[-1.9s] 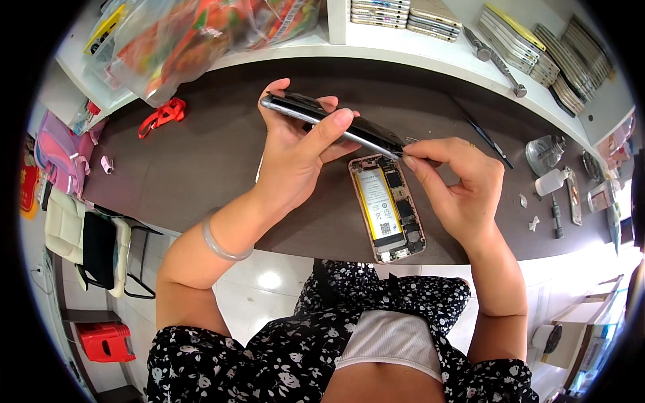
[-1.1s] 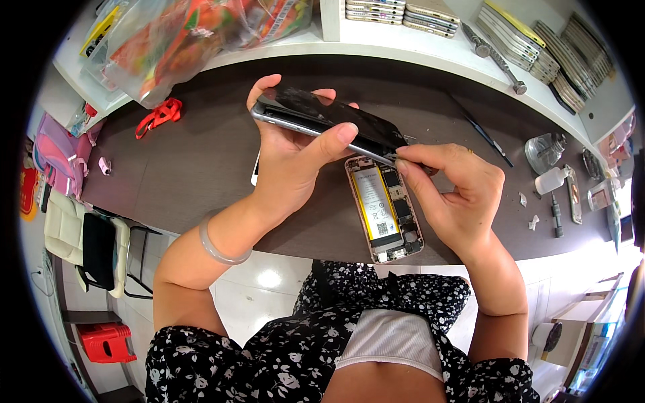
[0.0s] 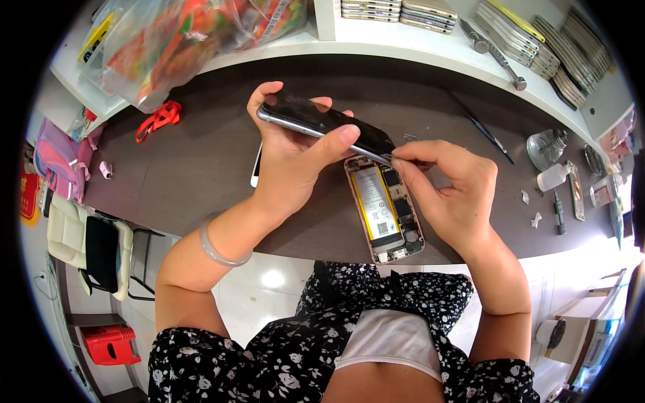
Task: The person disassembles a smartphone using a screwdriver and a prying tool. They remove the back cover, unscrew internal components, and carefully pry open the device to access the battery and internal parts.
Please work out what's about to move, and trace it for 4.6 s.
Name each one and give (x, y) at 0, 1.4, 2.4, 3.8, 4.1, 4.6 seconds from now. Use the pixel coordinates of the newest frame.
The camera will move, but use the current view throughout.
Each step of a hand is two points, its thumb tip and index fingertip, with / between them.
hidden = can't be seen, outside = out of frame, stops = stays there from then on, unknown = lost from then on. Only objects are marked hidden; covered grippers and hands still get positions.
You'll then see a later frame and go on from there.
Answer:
black-screen smartphone with gray body: (326, 127) (325, 127) (326, 129) (341, 133) stops
double-edge razor blade: (392, 157) (406, 166) (389, 165) (393, 159) (387, 159) (383, 158)
left hand: (352, 132)/(287, 83) (343, 151)/(278, 71) (347, 150)/(285, 79) (339, 123)/(312, 79) (349, 135)/(311, 83) (354, 145)/(315, 88)
right hand: (403, 163)/(403, 153) (416, 171)/(417, 161) (404, 174)/(405, 163) (402, 167)/(402, 152) (396, 165)/(396, 154) (392, 166)/(396, 156)

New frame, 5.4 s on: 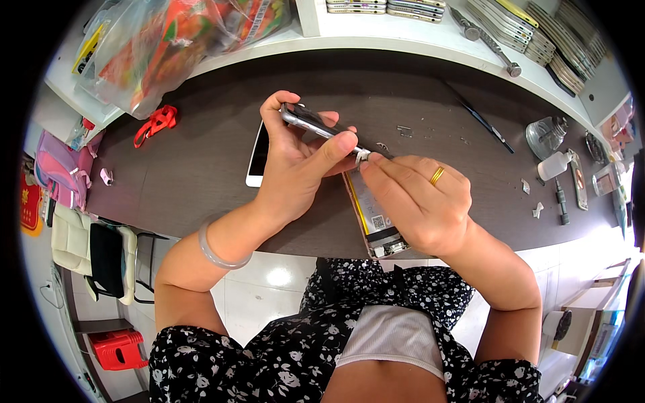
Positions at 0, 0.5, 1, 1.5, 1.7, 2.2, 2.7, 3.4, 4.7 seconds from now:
black-screen smartphone with gray body: (324, 129) (334, 129) (336, 126) (344, 130) (349, 132) (345, 132) (334, 146) (329, 150) (342, 149)
double-edge razor blade: (363, 156) (389, 146) (377, 153) (379, 148) (377, 149) (349, 163) (399, 117) (384, 160) hidden
left hand: (345, 134)/(302, 96) (335, 126)/(302, 83) (353, 143)/(303, 86) (307, 106)/(325, 87) (302, 104)/(332, 89) (301, 103)/(339, 98) (268, 80)/(321, 91) (272, 78)/(330, 89) (274, 86)/(334, 100)
right hand: (383, 183)/(377, 167) (399, 152)/(401, 142) (388, 158)/(390, 148) (386, 153)/(391, 142) (383, 154)/(387, 144) (379, 174)/(371, 156) (379, 172)/(400, 101) (373, 191)/(378, 147) (387, 181)/(379, 165)

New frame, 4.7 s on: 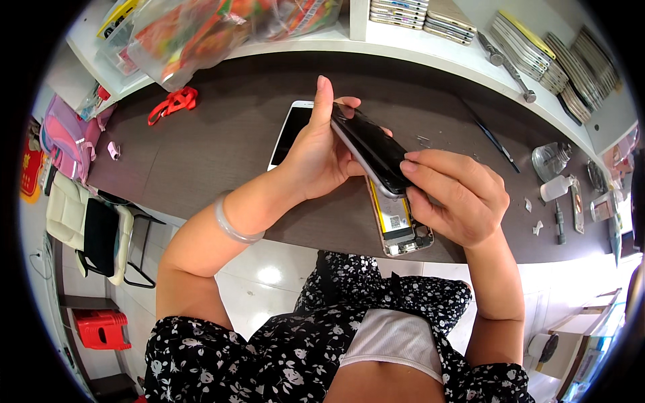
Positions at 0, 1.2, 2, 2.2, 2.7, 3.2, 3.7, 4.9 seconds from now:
black-screen smartphone with gray body: (372, 149) (376, 153) (366, 138) (364, 135) (362, 132) (367, 136) (370, 139) (366, 131)
double-edge razor blade: hidden (421, 160) (404, 149) (404, 149) (410, 150) (401, 150) (401, 152) (423, 131)
left hand: (311, 81)/(365, 103) (307, 85)/(368, 101) (390, 167)/(345, 79) (392, 170)/(344, 77) (386, 174)/(344, 74) (382, 174)/(349, 77) (387, 181)/(355, 82) (364, 118)/(340, 85)
right hand: (412, 182)/(411, 167) (426, 176)/(428, 163) (416, 176)/(410, 152) (417, 173)/(411, 154) (425, 170)/(417, 153) (414, 181)/(410, 152) (413, 179)/(409, 162) (417, 150)/(423, 119)

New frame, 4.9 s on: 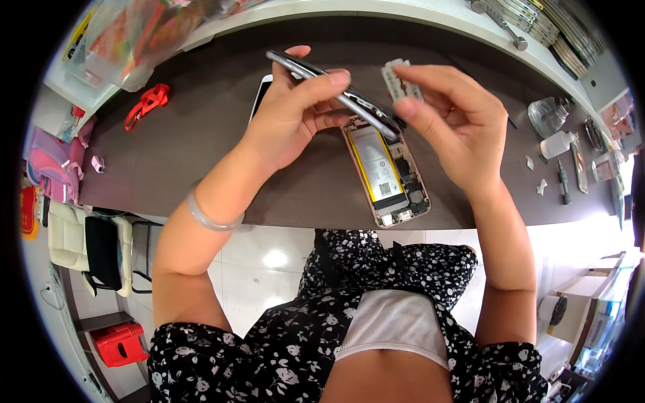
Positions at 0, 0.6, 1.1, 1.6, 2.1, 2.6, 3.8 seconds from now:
black-screen smartphone with gray body: (341, 94) (338, 84) (323, 106) (293, 112) (293, 116) (318, 107) (357, 125)
double-edge razor blade: (402, 83) (410, 75) hidden hidden hidden hidden (442, 83)
small metal bracket: (398, 151) (398, 151) (398, 151) (398, 151) (395, 150) (430, 133) (432, 130)
left hand: (334, 79)/(308, 51) (298, 52)/(326, 63) (286, 45)/(334, 57) (263, 43)/(346, 54) (271, 37)/(363, 59) (276, 47)/(346, 67) (300, 50)/(364, 65)
right hand: (397, 105)/(400, 69) (424, 85)/(414, 66) (417, 154)/(415, 132) (422, 174)/(416, 149) (418, 161)/(414, 148) (440, 130)/(441, 126) (432, 106)/(438, 92)

